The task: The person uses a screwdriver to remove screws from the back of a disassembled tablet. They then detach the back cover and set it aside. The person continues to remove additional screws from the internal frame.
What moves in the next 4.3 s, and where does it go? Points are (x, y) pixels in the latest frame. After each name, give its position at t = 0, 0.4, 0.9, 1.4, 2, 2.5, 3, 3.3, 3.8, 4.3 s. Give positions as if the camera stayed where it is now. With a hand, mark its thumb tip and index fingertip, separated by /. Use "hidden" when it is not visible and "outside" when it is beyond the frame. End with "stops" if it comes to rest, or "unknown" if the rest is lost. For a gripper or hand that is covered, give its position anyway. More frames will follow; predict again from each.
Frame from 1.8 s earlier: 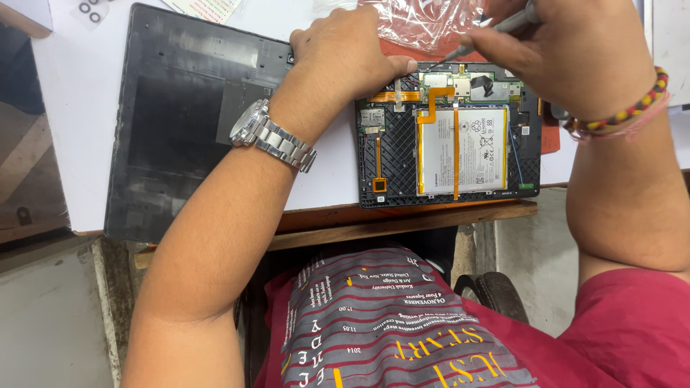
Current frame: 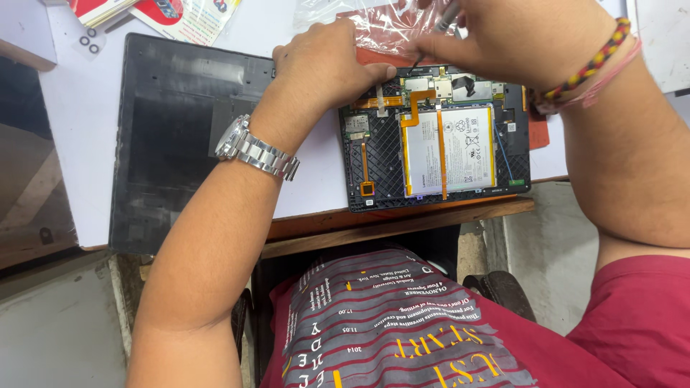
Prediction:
silver precision screwdriver: (444, 22) (442, 31) (445, 34) (548, 34) (573, 67) (567, 68) (484, 88) (441, 25) (446, 55) (446, 55)
left hand: (392, 76)/(353, 48) (392, 75)/(351, 48) (391, 75)/(352, 45) (376, 74)/(343, 64) (369, 76)/(339, 75) (371, 74)/(344, 62) (372, 70)/(345, 63) (372, 70)/(346, 50) (375, 75)/(346, 66) (375, 77)/(346, 64)
right hand: (412, 43)/(428, 11) (416, 48)/(435, 24) (422, 50)/(431, 24) (569, 39)/(579, 25) (556, 84)/(561, 54) (556, 78)/(560, 58) (480, 90)/(481, 70) (459, 70)/(456, 53) (422, 240)/(438, 222) (438, 240)/(438, 226)

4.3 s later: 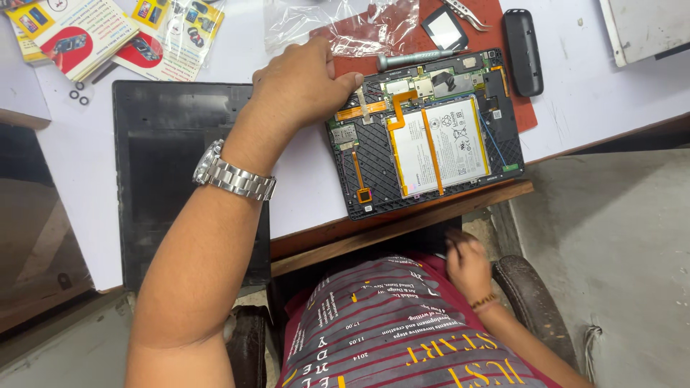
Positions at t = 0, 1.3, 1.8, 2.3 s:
black smartphone: hidden (457, 279) (462, 282) (623, 173)
left hand: (357, 81)/(326, 73) (357, 79)/(329, 46) (355, 80)/(327, 62) (355, 78)/(328, 52)
right hand: (443, 232)/(442, 218) (468, 307)/(463, 295) (441, 283)/(469, 249) outside/(589, 146)

